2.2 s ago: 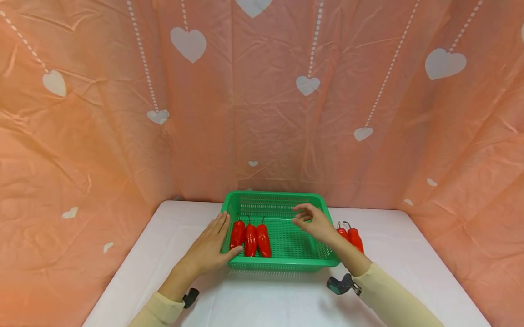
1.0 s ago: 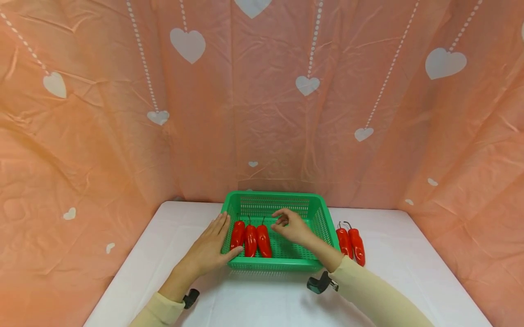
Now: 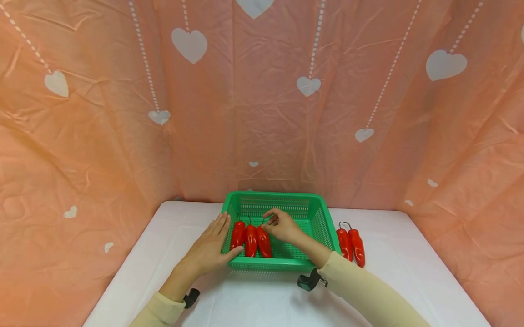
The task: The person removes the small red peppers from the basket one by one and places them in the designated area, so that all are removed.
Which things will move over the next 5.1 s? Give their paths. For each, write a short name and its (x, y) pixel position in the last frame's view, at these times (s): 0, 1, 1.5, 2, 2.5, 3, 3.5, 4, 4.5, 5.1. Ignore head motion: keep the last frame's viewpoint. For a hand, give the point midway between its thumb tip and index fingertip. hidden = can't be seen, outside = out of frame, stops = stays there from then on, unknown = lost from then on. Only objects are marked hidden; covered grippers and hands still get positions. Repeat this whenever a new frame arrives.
small red pepper: (264, 242) (264, 242) (264, 241) (264, 242) (264, 242) (265, 241) (266, 239) (265, 235) (266, 226) (275, 224)
right hand: (259, 224) (260, 229) (259, 232) (259, 233) (259, 235) (260, 235) (260, 232) (259, 224) (261, 215) (272, 213)

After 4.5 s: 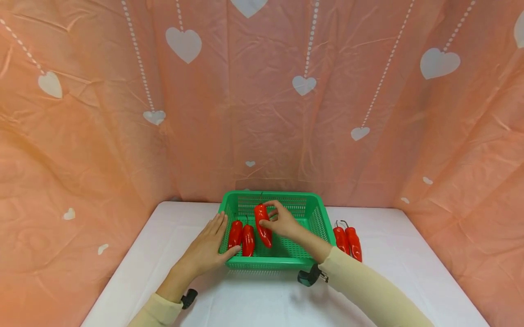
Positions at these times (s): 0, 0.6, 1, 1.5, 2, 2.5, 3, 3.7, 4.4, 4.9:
small red pepper: (263, 225) (272, 224) (280, 225) (293, 224) (306, 225) (319, 223) (333, 221) (352, 222) (363, 232) (365, 239)
right hand: (258, 214) (269, 212) (276, 213) (290, 212) (303, 211) (317, 211) (333, 210) (352, 212) (363, 221) (365, 230)

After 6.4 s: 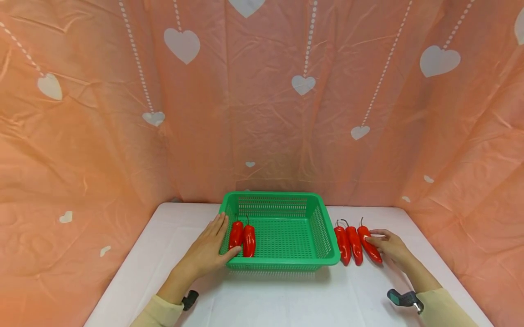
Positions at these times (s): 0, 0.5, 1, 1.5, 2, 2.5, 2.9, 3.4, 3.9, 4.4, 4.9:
right hand: (366, 235) (366, 236) (366, 236) (368, 235) (368, 223) (351, 215) (336, 211) (316, 211) (298, 211) (283, 214) (270, 218)

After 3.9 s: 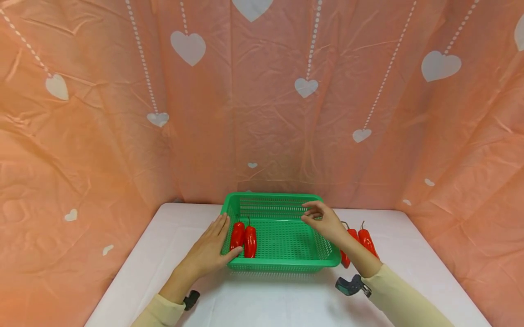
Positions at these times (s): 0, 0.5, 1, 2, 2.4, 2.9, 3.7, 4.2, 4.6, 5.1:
right hand: (299, 213) (285, 215) (271, 219) (254, 223) (250, 223) (249, 228) (247, 233) stops

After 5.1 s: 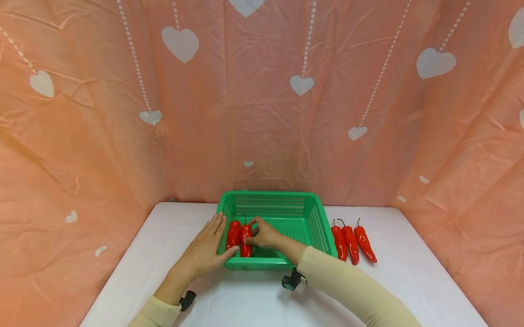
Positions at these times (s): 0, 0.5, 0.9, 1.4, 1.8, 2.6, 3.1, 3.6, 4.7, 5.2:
small red pepper: (246, 241) (246, 238) (247, 235) (251, 228) (256, 225) (275, 222) (293, 220) (310, 218) (350, 219) (365, 224)
right hand: (243, 234) (242, 230) (243, 223) (248, 217) (254, 213) (275, 209) (294, 207) (310, 206) (351, 206) (365, 210)

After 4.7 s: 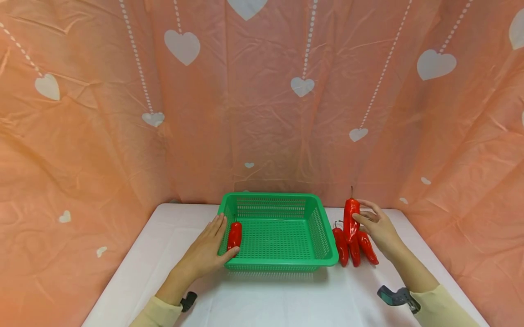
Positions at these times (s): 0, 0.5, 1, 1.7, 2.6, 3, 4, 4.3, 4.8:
small red pepper: (351, 220) (366, 225) (374, 231) (379, 239) (378, 245) stops
right hand: (353, 207) (366, 212) (374, 217) (379, 227) (376, 235) (376, 235) (381, 235) (387, 229) (380, 220)

